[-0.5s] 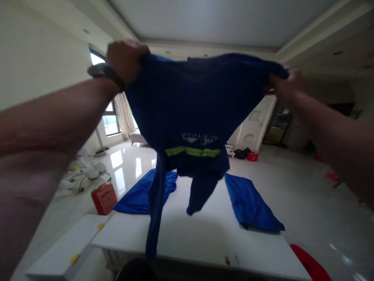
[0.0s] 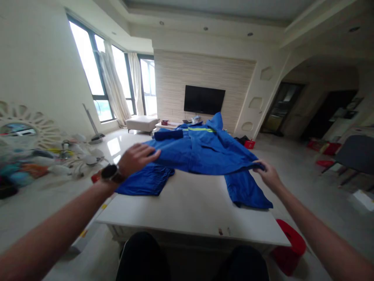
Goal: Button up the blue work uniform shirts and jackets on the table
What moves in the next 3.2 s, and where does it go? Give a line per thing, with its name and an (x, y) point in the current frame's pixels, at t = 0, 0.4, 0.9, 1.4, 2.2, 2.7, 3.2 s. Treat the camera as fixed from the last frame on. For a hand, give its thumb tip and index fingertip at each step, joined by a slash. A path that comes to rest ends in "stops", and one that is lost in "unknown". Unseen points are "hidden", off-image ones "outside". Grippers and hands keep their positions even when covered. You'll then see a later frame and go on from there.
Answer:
blue work jacket with yellow reflective stripes: (202, 150) (190, 199) (190, 196) (192, 193) (190, 187) stops
left hand: (152, 154)/(158, 153) (160, 244)/(168, 236) (195, 240)/(189, 249) (188, 209)/(190, 213) (189, 193)/(190, 200) (194, 196)/(193, 205) (194, 198)/(189, 203)
right hand: (253, 169)/(249, 165) (232, 235)/(229, 227) (194, 235)/(188, 229) (195, 212)/(193, 211) (193, 192)/(192, 196) (195, 196)/(193, 198) (193, 195)/(193, 197)

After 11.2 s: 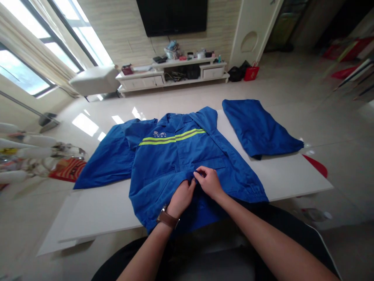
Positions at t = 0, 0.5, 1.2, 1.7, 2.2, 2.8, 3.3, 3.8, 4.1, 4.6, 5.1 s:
blue work jacket with yellow reflective stripes: (184, 162) (184, 162) (184, 162) (184, 162) (183, 162) (184, 162) (184, 163) (185, 164) (185, 163) (187, 169) (188, 172)
left hand: (195, 183)/(197, 184) (195, 179)/(195, 189) (195, 180)/(195, 188) (194, 183)/(194, 189) (190, 175)/(193, 182) (197, 186)/(198, 202) (199, 195)/(196, 189) (191, 203)/(191, 200) (190, 218)/(192, 218) (196, 235)/(198, 236) (200, 249)/(201, 248)
right hand: (195, 172)/(195, 176) (195, 171)/(195, 175) (195, 172)/(195, 176) (194, 173)/(195, 176) (193, 174)/(194, 178) (201, 165)/(202, 170) (203, 164)/(203, 169) (204, 162)/(205, 168) (193, 196)/(200, 200) (213, 229)/(219, 229) (202, 210)/(210, 209)

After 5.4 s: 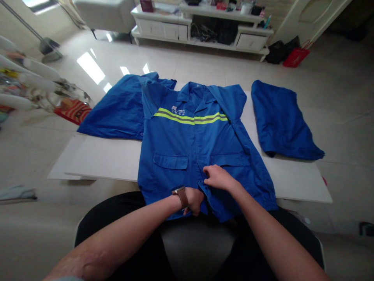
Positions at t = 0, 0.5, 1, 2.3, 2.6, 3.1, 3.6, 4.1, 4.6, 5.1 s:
left hand: (193, 217)/(194, 215) (209, 180)/(207, 186) (206, 172)/(208, 177) (199, 171)/(200, 171) (201, 171)/(201, 170) stops
right hand: (206, 181)/(206, 177) (215, 167)/(213, 163) (204, 183)/(207, 175) (208, 172)/(207, 172) (205, 173)/(207, 172) (207, 173)/(204, 172) (205, 174)/(205, 175) stops

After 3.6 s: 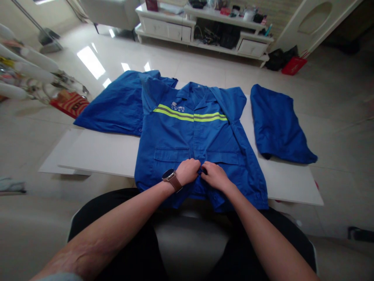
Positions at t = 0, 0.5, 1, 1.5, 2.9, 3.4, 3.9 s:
left hand: (197, 171)/(197, 170) (196, 171)/(197, 171) (196, 172)/(196, 171) (197, 172)/(198, 170) (197, 172)/(197, 170) (197, 174)/(197, 172) (197, 182)/(195, 178)

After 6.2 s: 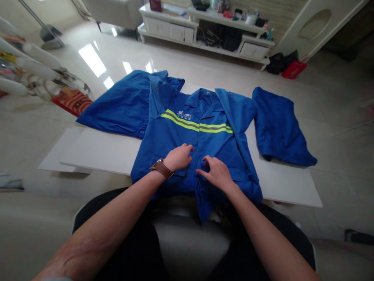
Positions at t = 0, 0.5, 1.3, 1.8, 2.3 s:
left hand: (190, 158)/(193, 152) (200, 165)/(195, 168) (202, 170)/(200, 169) (209, 179)/(198, 181) (214, 178)/(201, 181)
right hand: (198, 169)/(203, 164) (209, 168)/(203, 167) (207, 166)/(203, 165) (208, 172)/(206, 175) (214, 174)/(214, 176)

